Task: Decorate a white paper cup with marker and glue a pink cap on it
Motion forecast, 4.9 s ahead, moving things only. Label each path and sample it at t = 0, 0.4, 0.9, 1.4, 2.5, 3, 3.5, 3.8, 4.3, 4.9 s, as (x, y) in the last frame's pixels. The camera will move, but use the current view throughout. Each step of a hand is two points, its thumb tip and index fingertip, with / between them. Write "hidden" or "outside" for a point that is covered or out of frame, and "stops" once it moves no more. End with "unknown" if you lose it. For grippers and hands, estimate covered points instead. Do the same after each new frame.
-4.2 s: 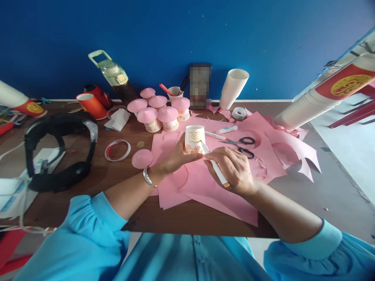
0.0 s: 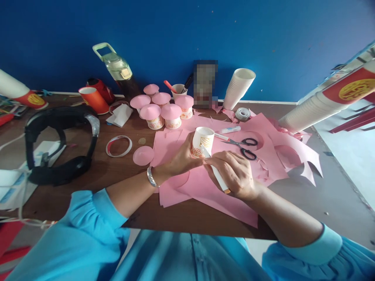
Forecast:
white marker with orange end: (215, 170) (215, 170) (217, 172) (219, 171) (229, 160) (224, 163) (223, 163) (223, 162) (219, 166) (216, 169)
right hand: (209, 163)/(206, 163) (208, 162)/(206, 163) (209, 163)/(207, 166) (210, 162)/(208, 162) (220, 152)/(219, 152) (216, 157)/(214, 155) (216, 157)/(214, 154) (216, 155)/(214, 154) (212, 159)/(209, 159) (209, 161)/(207, 161)

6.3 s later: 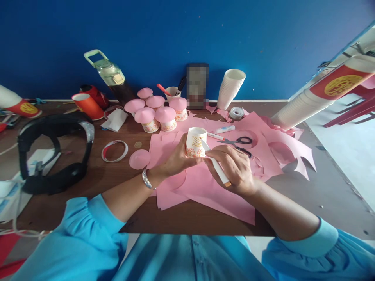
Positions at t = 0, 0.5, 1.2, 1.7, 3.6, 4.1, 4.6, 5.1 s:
white marker with orange end: (216, 165) (212, 168) (211, 172) (214, 166) (214, 168) (211, 172) (214, 168) (212, 170)
right hand: (208, 157)/(205, 157) (204, 160)/(203, 161) (204, 164)/(201, 163) (206, 159)/(204, 159) (206, 161)/(200, 158) (203, 164)/(200, 164) (206, 161)/(202, 159) (203, 162)/(202, 163)

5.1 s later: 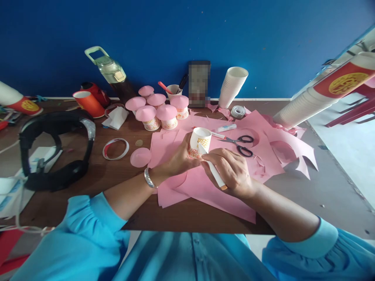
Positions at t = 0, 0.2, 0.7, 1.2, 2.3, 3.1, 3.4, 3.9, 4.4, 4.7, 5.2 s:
white marker with orange end: (213, 169) (216, 171) (220, 165) (220, 162) (216, 166) (221, 160) (221, 160) (216, 166) (222, 159) stops
right hand: (205, 160)/(204, 161) (207, 162)/(205, 162) (212, 157)/(208, 155) (212, 156)/(210, 153) (208, 159)/(205, 160) (213, 153)/(211, 153) (213, 153)/(211, 153) (209, 157)/(207, 159) (214, 153)/(212, 153) stops

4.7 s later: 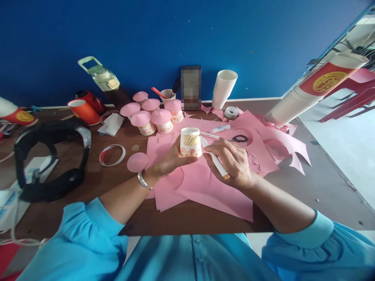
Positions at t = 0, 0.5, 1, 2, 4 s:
white marker with orange end: (214, 159) (213, 161) (210, 167) (212, 162) (215, 158)
right hand: (207, 153)/(205, 153) (206, 154)/(203, 155) (203, 160)/(199, 160) (206, 156)/(201, 155) (204, 159)/(199, 148)

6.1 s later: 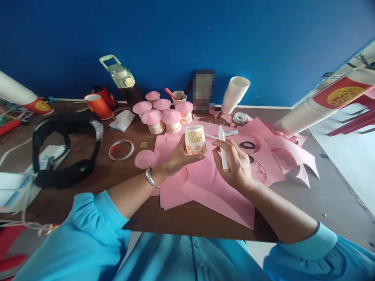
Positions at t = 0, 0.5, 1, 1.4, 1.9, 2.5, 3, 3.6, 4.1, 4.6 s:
white marker with orange end: (223, 150) (218, 147) (218, 150) (221, 147) (217, 149) (230, 146) (228, 164) (220, 170) stops
left hand: (208, 155)/(205, 138) (205, 149)/(206, 135) (207, 154)/(206, 139) (206, 157)/(206, 143) (208, 154)/(208, 138) (208, 153)/(193, 134) (204, 151)/(194, 139) (206, 154)/(195, 142) (207, 154)/(195, 142) (207, 154)/(195, 139)
right hand: (216, 152)/(212, 143) (203, 157)/(208, 142) (202, 159)/(208, 143) (207, 153)/(211, 141) (202, 156)/(208, 144) (220, 147)/(216, 140) (218, 164)/(218, 153) (212, 165)/(209, 158) stops

